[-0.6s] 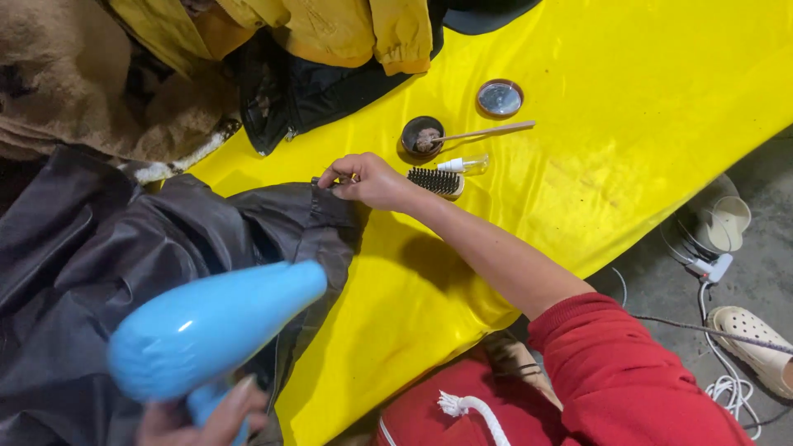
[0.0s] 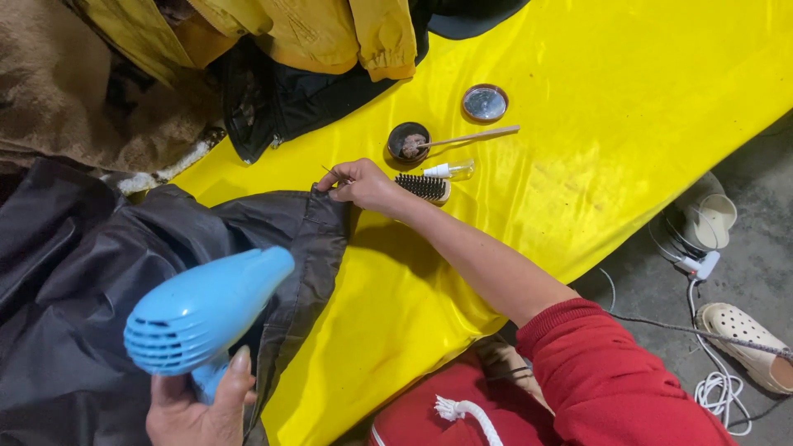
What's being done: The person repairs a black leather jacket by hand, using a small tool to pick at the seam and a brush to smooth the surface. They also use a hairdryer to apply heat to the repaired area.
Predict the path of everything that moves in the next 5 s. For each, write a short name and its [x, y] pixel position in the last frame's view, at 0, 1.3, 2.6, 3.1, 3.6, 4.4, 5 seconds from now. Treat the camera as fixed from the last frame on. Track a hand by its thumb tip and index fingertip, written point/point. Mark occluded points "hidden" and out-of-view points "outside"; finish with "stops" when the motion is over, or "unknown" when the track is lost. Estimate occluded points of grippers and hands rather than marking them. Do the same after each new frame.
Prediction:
light blue hairdryer: [204, 316] [178, 352] hidden hidden hidden hidden hidden
black leather jacket: [130, 285] [80, 344] [156, 302] [150, 296] [150, 278] [136, 313] [203, 286]
small metal thread snips: [339, 181] hidden [368, 179] hidden hidden hidden [403, 240]
left hand: [244, 350]/[195, 328] [207, 398]/[175, 387] unknown
right hand: [329, 193]/[318, 190] [336, 197]/[324, 188] [344, 199]/[350, 209] [331, 198]/[331, 195] [290, 251]/[285, 243] [302, 250]/[297, 240] [414, 217]/[402, 199]

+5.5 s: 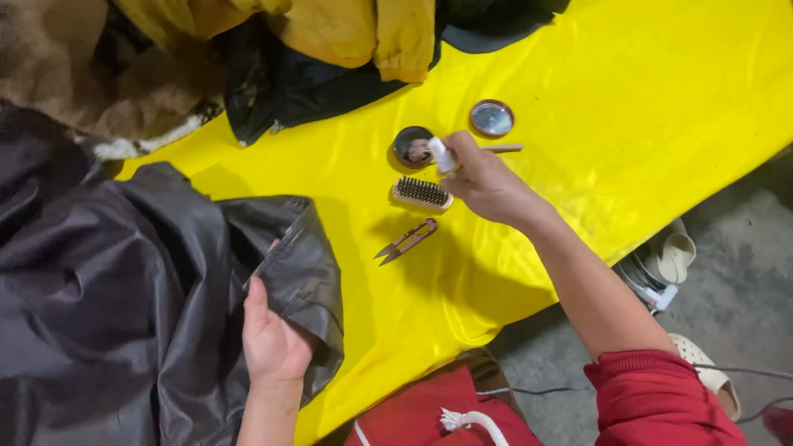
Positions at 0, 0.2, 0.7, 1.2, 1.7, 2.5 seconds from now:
black leather jacket: [143, 297] [137, 298] [124, 300] [119, 297] [140, 287] [167, 276]
small clear spray bottle with white top: [447, 162] [382, 155] [332, 225] [338, 205] [369, 186] [366, 182]
left hand: [256, 279]/[281, 247] [253, 279]/[279, 245] [245, 271]/[271, 233] [242, 214]/[271, 178] [340, 239]/[320, 197] [352, 262]/[345, 247]
right hand: [447, 184]/[446, 156] [367, 220]/[361, 167] [346, 234]/[305, 195] [313, 236]/[313, 177] [338, 209]/[339, 189] [332, 195]/[361, 194]

